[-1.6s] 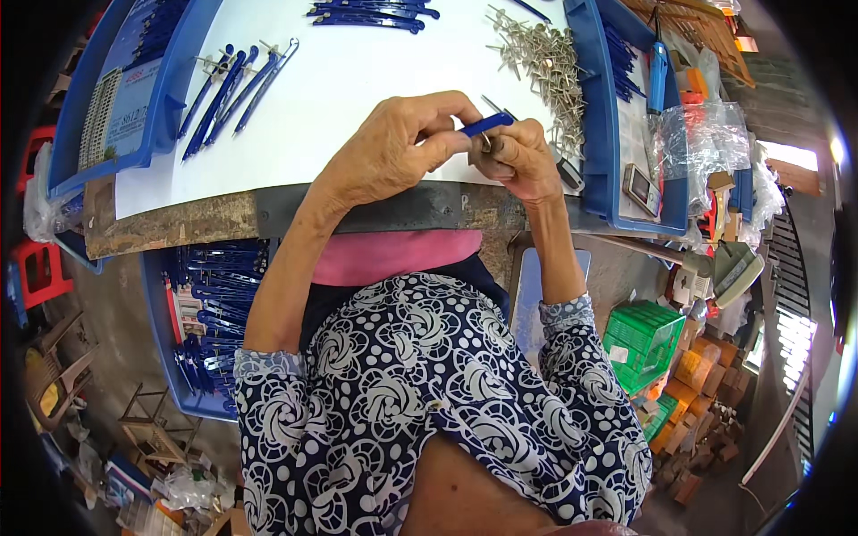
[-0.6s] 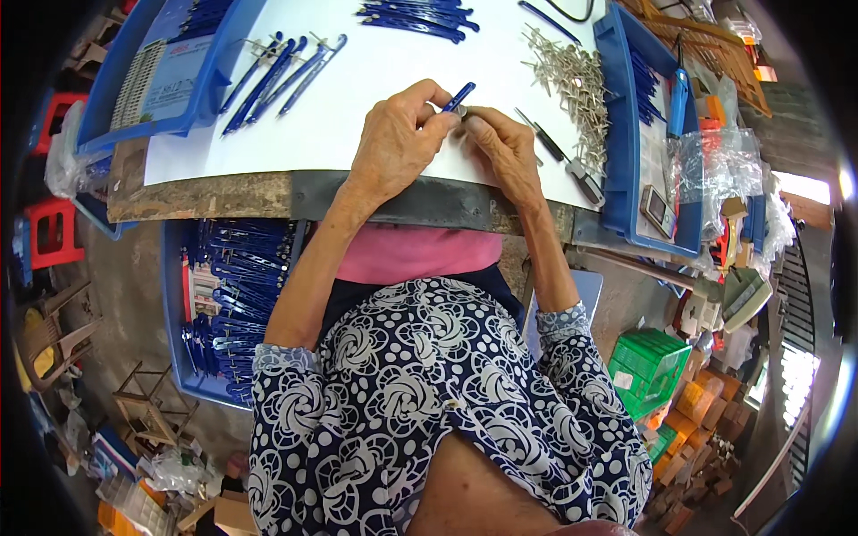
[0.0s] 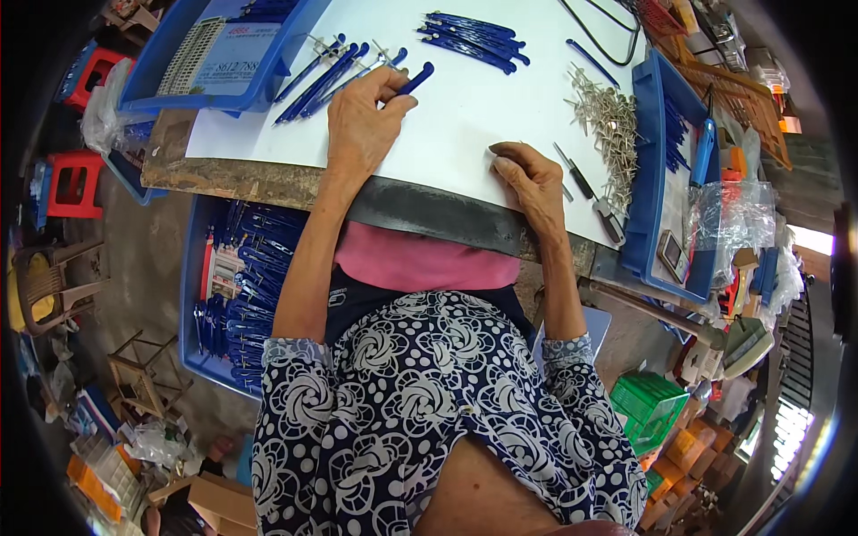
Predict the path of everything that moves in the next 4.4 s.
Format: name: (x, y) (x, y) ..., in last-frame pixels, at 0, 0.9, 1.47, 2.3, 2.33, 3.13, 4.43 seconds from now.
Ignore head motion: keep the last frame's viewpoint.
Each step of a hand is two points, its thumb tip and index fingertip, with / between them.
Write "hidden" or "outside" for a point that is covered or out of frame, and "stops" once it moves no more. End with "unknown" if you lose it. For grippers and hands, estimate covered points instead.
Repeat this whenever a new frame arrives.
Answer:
blue plastic clip with metal pin: (399, 91) (392, 81) (371, 63) hidden hidden (352, 78) (352, 78)
left hand: (412, 101)/(403, 90) (396, 93)/(394, 79) (363, 70)/(360, 60) (380, 66)/(387, 59) (388, 66)/(394, 60) (482, 107)/(509, 81) (491, 89)/(512, 101)
right hand: (500, 162)/(495, 151) (495, 164)/(492, 154) (493, 166)/(490, 156) (489, 51)/(491, 47) (486, 50)/(489, 46) (502, 111)/(507, 105) (581, 109)/(581, 104)

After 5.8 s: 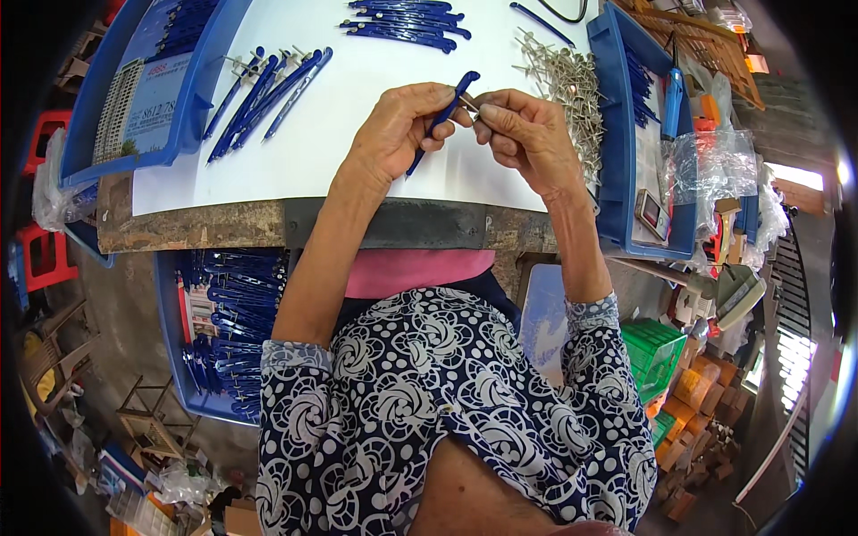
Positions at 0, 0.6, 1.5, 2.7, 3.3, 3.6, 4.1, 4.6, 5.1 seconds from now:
blue plastic clip: (440, 121) (441, 118) (454, 103) (451, 112) stops
small metal cross pin: (471, 105) (474, 105) (481, 111) (476, 121) stops
left hand: (445, 88)/(458, 100) (453, 93)/(463, 101) (474, 107)/(475, 101) (467, 118)/(467, 109) stops
right hand: (488, 106)/(475, 105) (491, 106)/(479, 108) (499, 111)/(483, 107) (482, 127)/(473, 123) (485, 123)/(474, 125) (476, 125)/(471, 124) (473, 125)/(467, 126) (475, 122)/(469, 123) (474, 122)/(473, 122)

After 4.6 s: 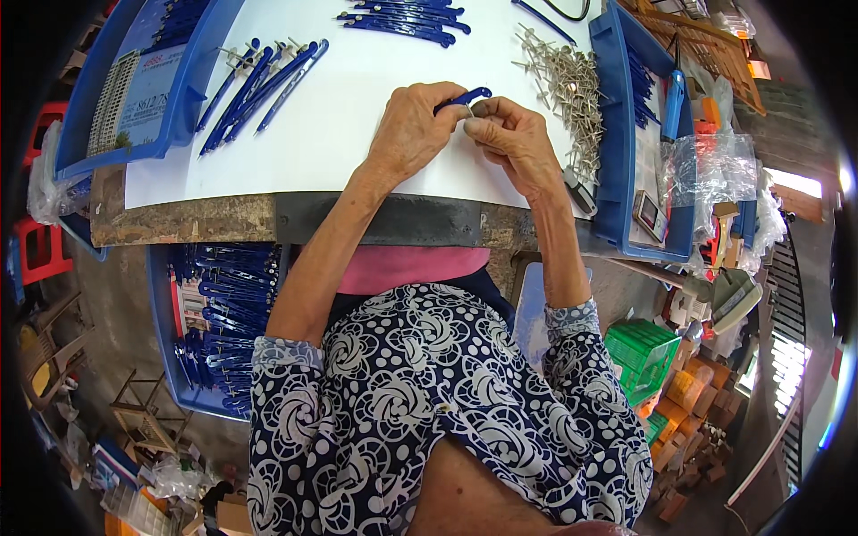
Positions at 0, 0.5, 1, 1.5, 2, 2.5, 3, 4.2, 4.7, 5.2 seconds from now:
blue plastic clip: (446, 105) (446, 104) (448, 94) (445, 87) (446, 99) (452, 93) (453, 93) (448, 101) (451, 104) (452, 107)
small metal cross pin: (471, 113) (473, 116) (472, 102) (473, 86) (470, 98) (472, 98) (472, 98) (470, 105) (472, 109) (474, 112)
left hand: (460, 110)/(463, 103) (461, 109)/(464, 103) (461, 99)/(466, 95) (461, 88)/(469, 86) (461, 93)/(472, 91) (467, 97)/(474, 97) (465, 97)/(471, 98) (461, 102)/(464, 98) (464, 106)/(467, 100) (464, 109)/(466, 101)
right hand: (472, 118)/(467, 119) (472, 118)/(470, 117) (460, 109)/(476, 101) (472, 97)/(480, 80) (478, 98)/(471, 92) (474, 107)/(465, 102) (476, 108)/(467, 107) (474, 112)/(463, 115) (471, 117)/(466, 117) (466, 125)/(466, 121)

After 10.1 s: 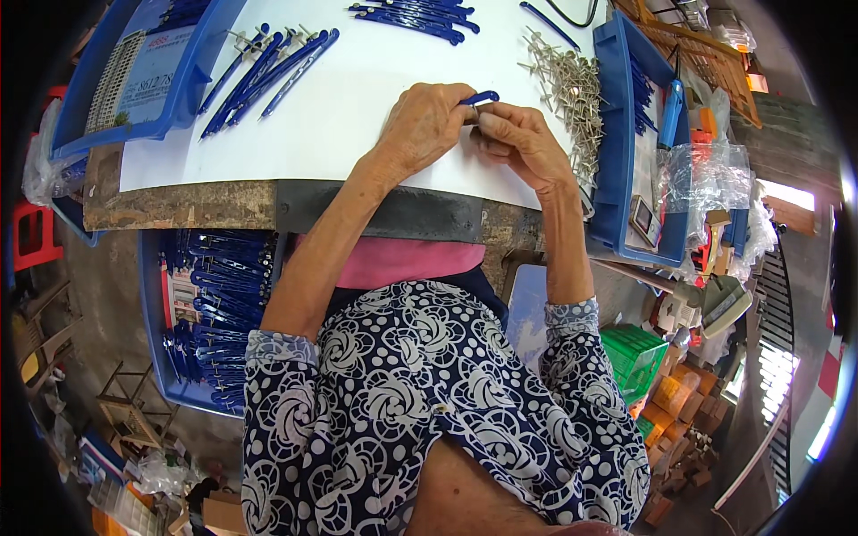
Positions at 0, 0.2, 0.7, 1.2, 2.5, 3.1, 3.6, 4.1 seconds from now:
right hand: (481, 119)/(476, 123) (477, 122)/(470, 126) (469, 117)/(464, 125) (474, 115)/(466, 120) (478, 117)/(474, 115) (475, 113)/(477, 100) stops

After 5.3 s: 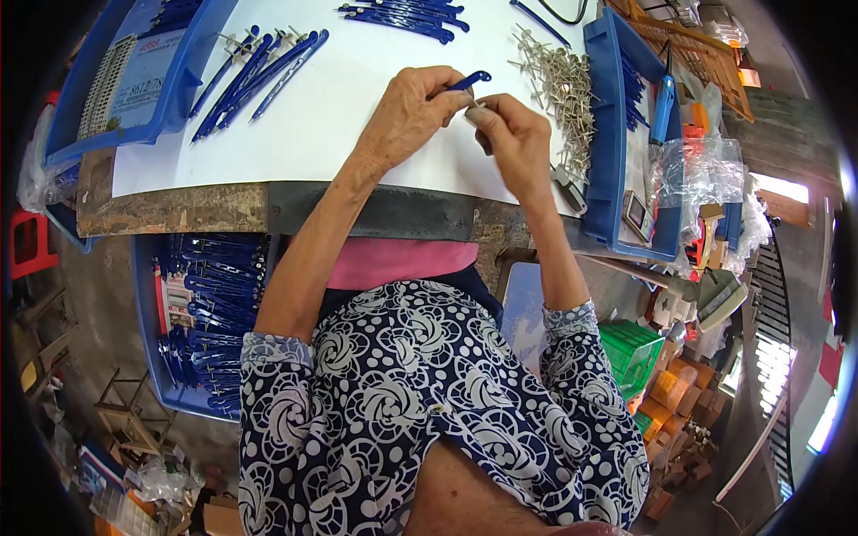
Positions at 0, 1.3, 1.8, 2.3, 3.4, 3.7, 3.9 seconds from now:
right hand: (475, 112)/(475, 110) (469, 105)/(462, 106) (476, 101)/(464, 109) (476, 111)/(463, 114) (458, 115)/(456, 112) (465, 107)/(456, 106) (466, 106)/(460, 105)

